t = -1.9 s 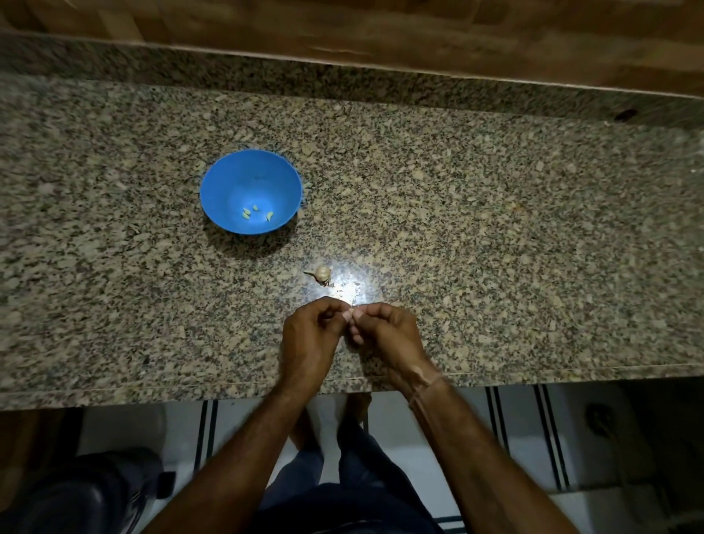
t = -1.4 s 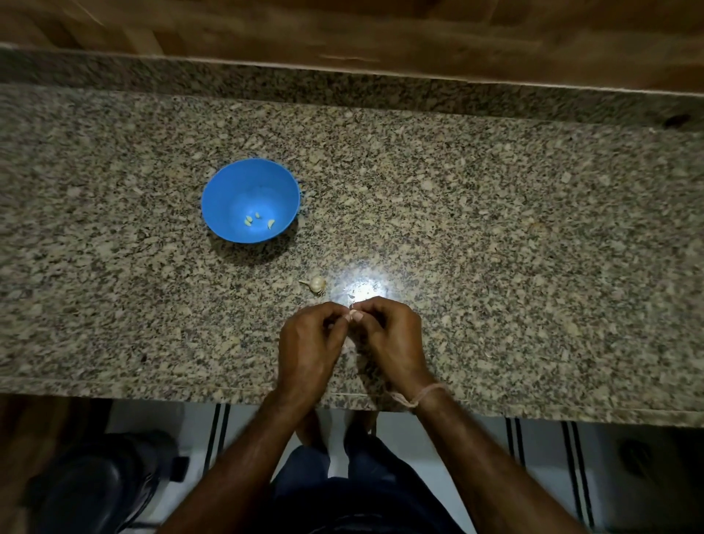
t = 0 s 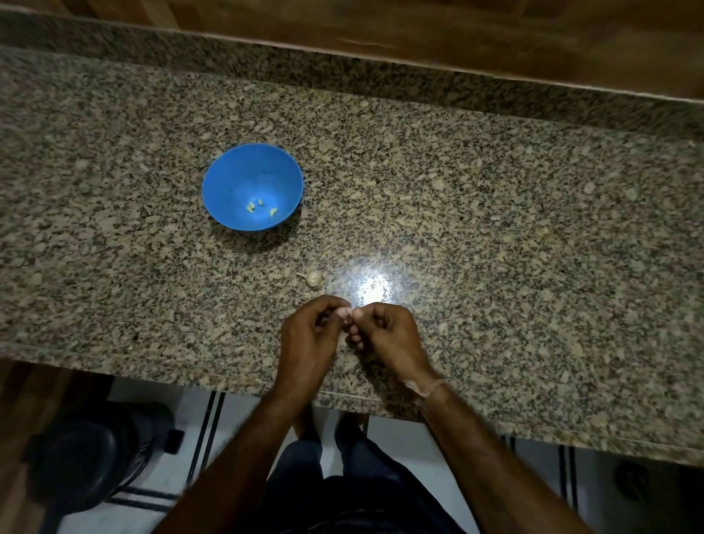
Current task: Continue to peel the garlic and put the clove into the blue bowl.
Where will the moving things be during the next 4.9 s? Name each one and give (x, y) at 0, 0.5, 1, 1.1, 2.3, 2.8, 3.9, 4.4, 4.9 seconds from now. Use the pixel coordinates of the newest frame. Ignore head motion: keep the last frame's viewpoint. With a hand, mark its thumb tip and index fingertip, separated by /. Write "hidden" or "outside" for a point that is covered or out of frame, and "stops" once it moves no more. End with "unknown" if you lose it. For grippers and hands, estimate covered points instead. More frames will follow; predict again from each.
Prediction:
garlic clove: (350, 313) (349, 311) (346, 309) (346, 309) (347, 309) (342, 311) (343, 306) (334, 308) (329, 310)
left hand: (341, 311)/(348, 308) (344, 310)/(353, 317) (343, 312)/(347, 327) (339, 307)/(352, 325) (338, 306)/(339, 328) (335, 309)/(339, 328) (338, 313)/(340, 303) (332, 307)/(334, 321) (329, 304)/(321, 329)
right hand: (355, 309)/(350, 325) (352, 308)/(349, 329) (352, 305)/(350, 329) (346, 305)/(339, 326) (352, 304)/(353, 331) (350, 304)/(350, 314) (348, 307)/(343, 312) (343, 303)/(341, 313) (339, 304)/(335, 315)

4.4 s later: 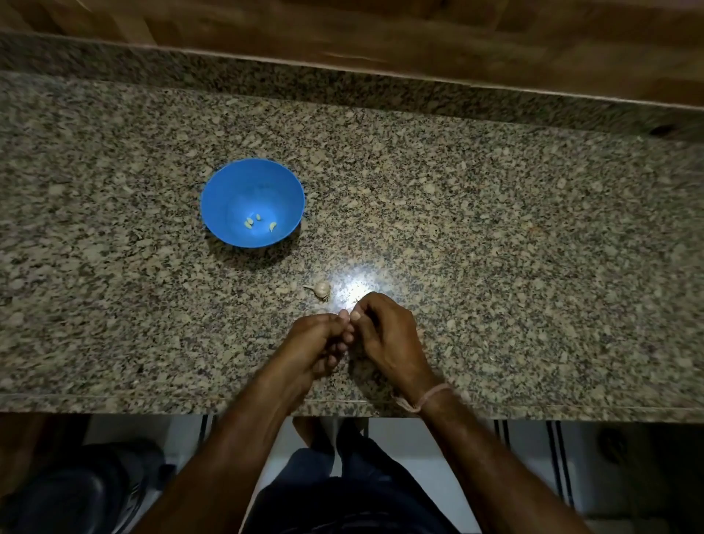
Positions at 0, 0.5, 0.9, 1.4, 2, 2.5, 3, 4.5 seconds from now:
garlic clove: (350, 316) (347, 319) (354, 316) (359, 304) (347, 306) (357, 316) (363, 311) (359, 309)
left hand: (347, 316)/(352, 329) (345, 313)/(343, 338) (347, 314)/(354, 315) (353, 302)/(356, 304) (341, 301)/(347, 311) (352, 310)/(360, 319) (354, 312)/(359, 309) (350, 311)/(353, 306)
right hand: (359, 310)/(359, 320) (355, 312)/(353, 323) (356, 318)/(351, 325) (367, 305)/(363, 316) (374, 310)/(364, 298) (367, 316)/(363, 315) (369, 312)/(367, 310) (367, 309)/(365, 307)

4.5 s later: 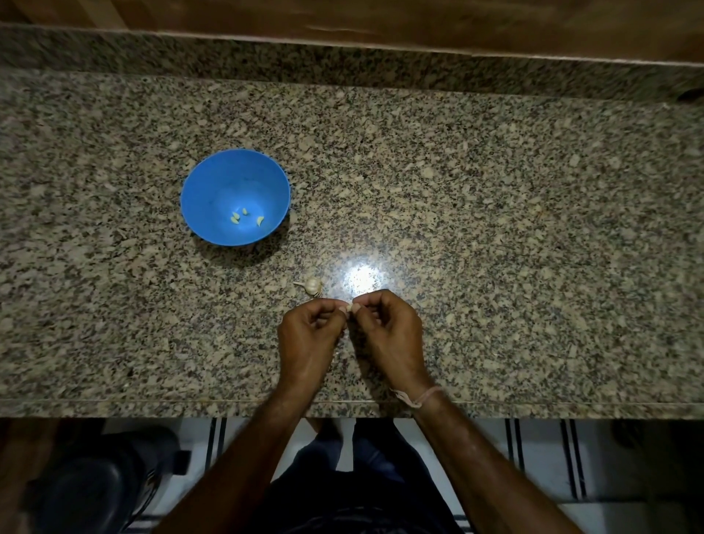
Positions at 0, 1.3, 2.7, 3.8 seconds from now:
garlic clove: (350, 307) (353, 303) (351, 310) (314, 307)
left hand: (341, 309)/(344, 303) (346, 305)/(349, 302) (345, 309)/(347, 307) (307, 308)/(315, 308)

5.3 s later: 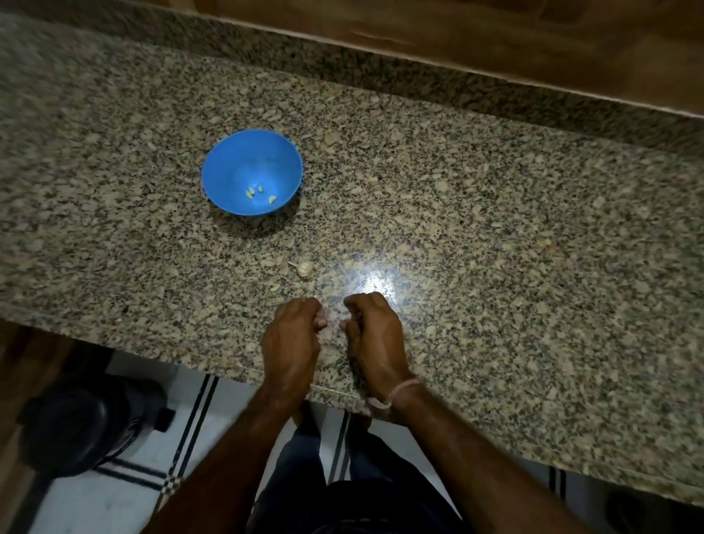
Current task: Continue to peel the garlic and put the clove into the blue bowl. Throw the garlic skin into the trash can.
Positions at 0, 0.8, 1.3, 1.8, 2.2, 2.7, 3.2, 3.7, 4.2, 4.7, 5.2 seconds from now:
papery garlic skin: hidden hidden hidden hidden (320, 322) (155, 359) outside outside hidden hidden hidden
left hand: (308, 329)/(318, 321) (274, 330)/(286, 321) (305, 310)/(304, 287) (298, 309)/(301, 305) (289, 316)/(300, 323) (130, 378)/(128, 383) outside outside (29, 454)/(37, 455) (48, 436)/(62, 428) (16, 453)/(25, 453)
right hand: (356, 321)/(346, 302) (339, 307)/(323, 290) (334, 308)/(322, 299) (342, 313)/(335, 310) (330, 321)/(323, 325) (158, 365)/(146, 372) outside outside (49, 442)/(39, 444) (57, 428)/(70, 432) (0, 413)/(5, 418)

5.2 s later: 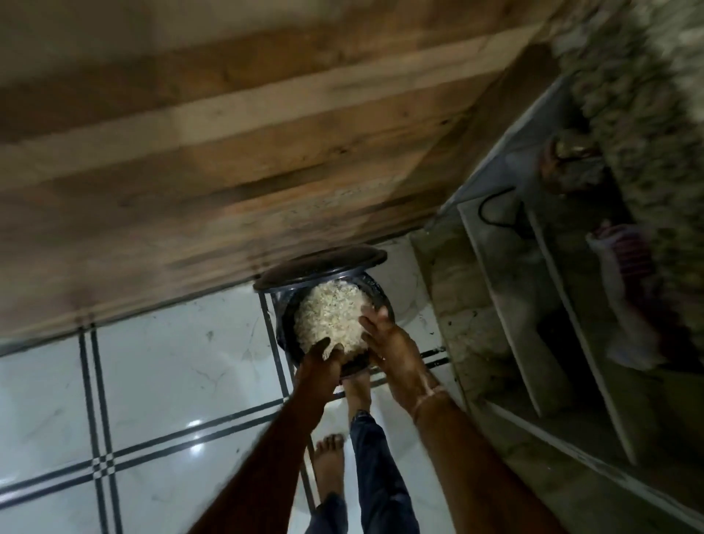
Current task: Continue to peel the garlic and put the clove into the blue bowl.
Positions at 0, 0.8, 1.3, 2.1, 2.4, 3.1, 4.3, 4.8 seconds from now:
left hand: (340, 344)/(330, 336) outside outside outside outside unknown

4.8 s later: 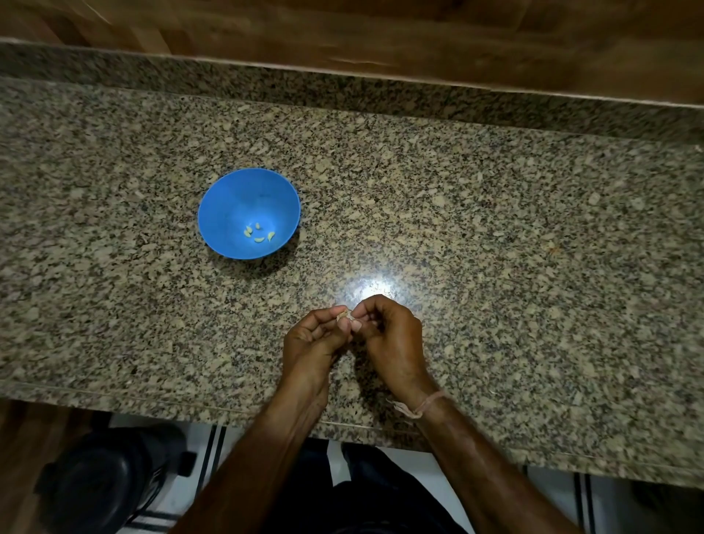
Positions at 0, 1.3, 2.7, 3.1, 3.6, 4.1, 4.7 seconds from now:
small garlic bulb with stem: (345, 318) (338, 318) hidden hidden hidden hidden (324, 312)
left hand: (349, 323)/(346, 309) (338, 320)/(335, 310) (344, 329)/(342, 325) (345, 331)/(344, 327) (339, 330)/(337, 330) (332, 330)/(332, 331) (329, 312)/(321, 308)
right hand: (355, 322)/(355, 319) (343, 322)/(340, 315) (346, 328)/(339, 324) (348, 331)/(341, 324) (342, 331)/(332, 327) (335, 324)/(328, 325) (352, 331)/(349, 328)

